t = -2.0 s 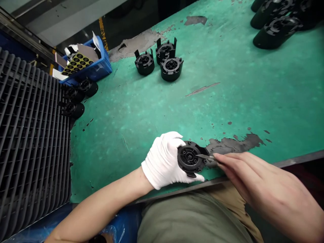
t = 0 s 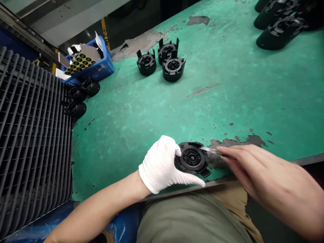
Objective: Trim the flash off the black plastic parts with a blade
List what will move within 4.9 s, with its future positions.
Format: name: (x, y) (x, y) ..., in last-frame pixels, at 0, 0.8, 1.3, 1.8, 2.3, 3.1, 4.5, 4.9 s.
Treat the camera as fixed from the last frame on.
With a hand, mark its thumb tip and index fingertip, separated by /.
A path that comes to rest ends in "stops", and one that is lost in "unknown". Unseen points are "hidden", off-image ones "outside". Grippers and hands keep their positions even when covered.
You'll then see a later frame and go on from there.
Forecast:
metal trimming knife: (214, 151) (208, 157) (209, 165) (218, 169) (206, 164) (228, 150) (209, 158) (213, 163)
left hand: (203, 188)/(177, 152) (200, 190)/(204, 143) (200, 190)/(206, 143) (202, 176)/(188, 136) (206, 177)/(189, 137) (196, 175)/(208, 136) (203, 190)/(209, 138) (203, 190)/(207, 137)
right hand: (227, 164)/(216, 152) (246, 170)/(211, 152) (245, 179)/(210, 160) (232, 180)/(220, 171) (223, 177)/(213, 168) (240, 162)/(227, 148) (244, 176)/(209, 157) (235, 171)/(214, 162)

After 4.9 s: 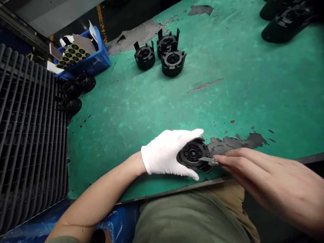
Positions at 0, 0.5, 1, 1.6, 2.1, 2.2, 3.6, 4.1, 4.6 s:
round black plastic part: (193, 154) (194, 153) (197, 150) (200, 152) (200, 152) (200, 151) (197, 149) stops
metal trimming knife: (212, 161) (217, 163) (219, 154) (219, 159) (217, 157) (217, 156) (213, 152) hidden hidden
left hand: (202, 188)/(206, 134) (200, 187)/(204, 134) (200, 177)/(200, 137) (209, 178)/(197, 147) (211, 181)/(195, 151) (211, 181)/(197, 147) (209, 177)/(188, 147) (209, 177)/(187, 147) (208, 176)/(191, 144)
right hand: (234, 169)/(213, 160) (224, 169)/(214, 157) (227, 158)/(208, 138) (233, 171)/(222, 159) unknown

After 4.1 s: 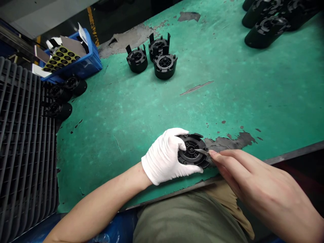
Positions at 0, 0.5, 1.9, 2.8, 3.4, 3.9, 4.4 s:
round black plastic part: (192, 151) (191, 150) (181, 138) (182, 149) stops
metal trimming knife: hidden hidden (223, 139) (205, 145) (197, 143) (200, 143) (198, 150)
left hand: (205, 177)/(182, 149) (203, 176)/(186, 145) (193, 158)/(176, 121) (190, 177)/(189, 130) (181, 168)/(190, 140) (182, 169)/(190, 139) (184, 166)/(190, 139)

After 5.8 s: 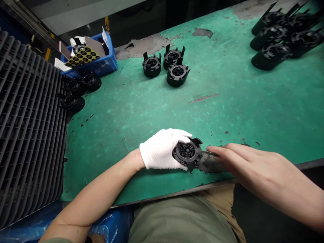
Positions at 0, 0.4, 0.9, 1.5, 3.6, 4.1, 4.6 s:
metal trimming knife: (209, 153) (209, 161) (206, 161) (203, 155) (209, 160) (209, 164) (214, 161)
left hand: (190, 172)/(191, 144) (199, 175)/(191, 145) (198, 174)/(196, 137) (196, 173)/(195, 137) (194, 175)/(201, 136) (190, 168)/(202, 136) (189, 166)/(201, 137)
right hand: (230, 160)/(205, 149) (222, 169)/(207, 150) (230, 172)/(205, 157) (221, 163)/(205, 153) (218, 170)/(206, 155) (229, 179)/(210, 159) unknown

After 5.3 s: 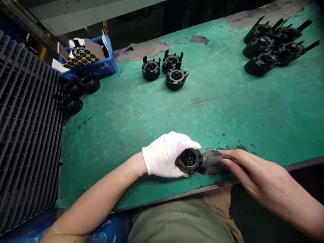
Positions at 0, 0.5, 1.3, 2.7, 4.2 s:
metal trimming knife: (219, 156) (221, 164) (206, 165) hidden (209, 168)
left hand: (191, 173)/(201, 152) (205, 185)/(189, 154) (205, 170)/(194, 155) (191, 180)/(208, 144) (213, 190)/(193, 154)
right hand: (224, 164)/(211, 157) (226, 174)/(215, 150) (233, 186)/(209, 161) unknown

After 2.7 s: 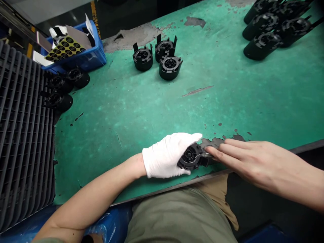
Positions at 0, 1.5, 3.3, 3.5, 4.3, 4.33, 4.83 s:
round black plastic part: (190, 156) (189, 152) (189, 150) (188, 150) (189, 152) stops
metal trimming knife: hidden (206, 159) (217, 162) (208, 157) (203, 156) (203, 157) (205, 158)
left hand: (188, 171)/(205, 135) (209, 180)/(190, 145) (202, 175)/(187, 136) (197, 177)/(187, 137) (194, 172)/(191, 134) (194, 172)/(192, 134) (197, 171)/(191, 145)

